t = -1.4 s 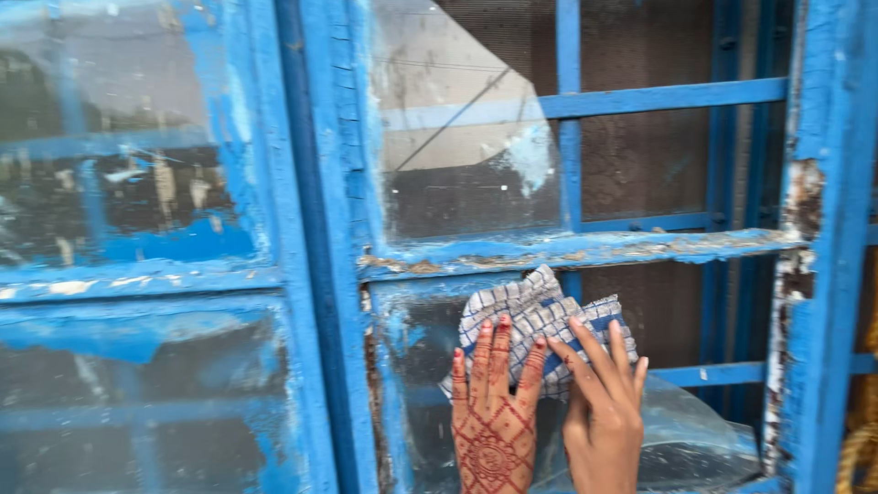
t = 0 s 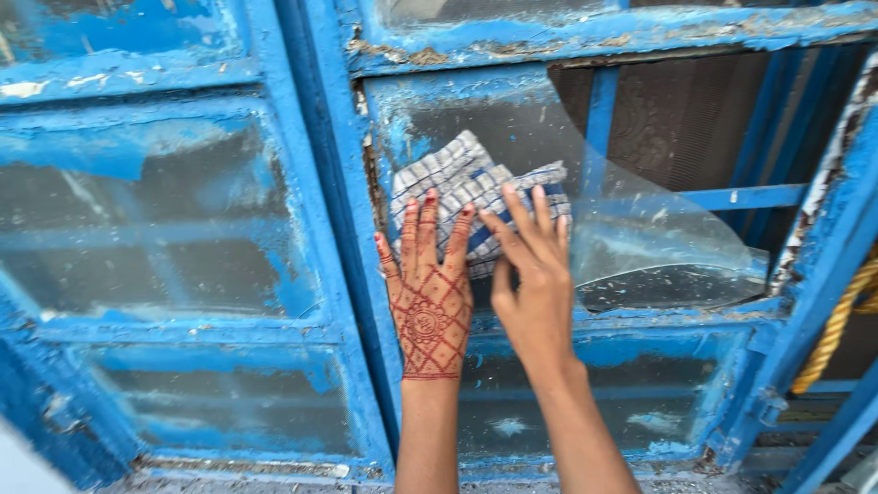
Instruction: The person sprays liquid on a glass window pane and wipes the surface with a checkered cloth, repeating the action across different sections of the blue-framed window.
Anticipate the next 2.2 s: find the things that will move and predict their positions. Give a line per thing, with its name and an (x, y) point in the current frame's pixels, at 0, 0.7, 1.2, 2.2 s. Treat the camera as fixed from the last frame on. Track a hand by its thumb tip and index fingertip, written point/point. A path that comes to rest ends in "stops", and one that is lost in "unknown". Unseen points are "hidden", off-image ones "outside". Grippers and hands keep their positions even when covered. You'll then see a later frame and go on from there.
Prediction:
blue and white checkered cloth: (477, 202) (672, 218) (460, 253) (459, 236)
left hand: (459, 259)/(469, 203) (646, 271)/(676, 223) (440, 306)/(450, 258) (445, 293)/(456, 244)
right hand: (510, 256)/(486, 213) (714, 270)/(689, 226) (488, 300)/(464, 264) (495, 276)/(472, 248)

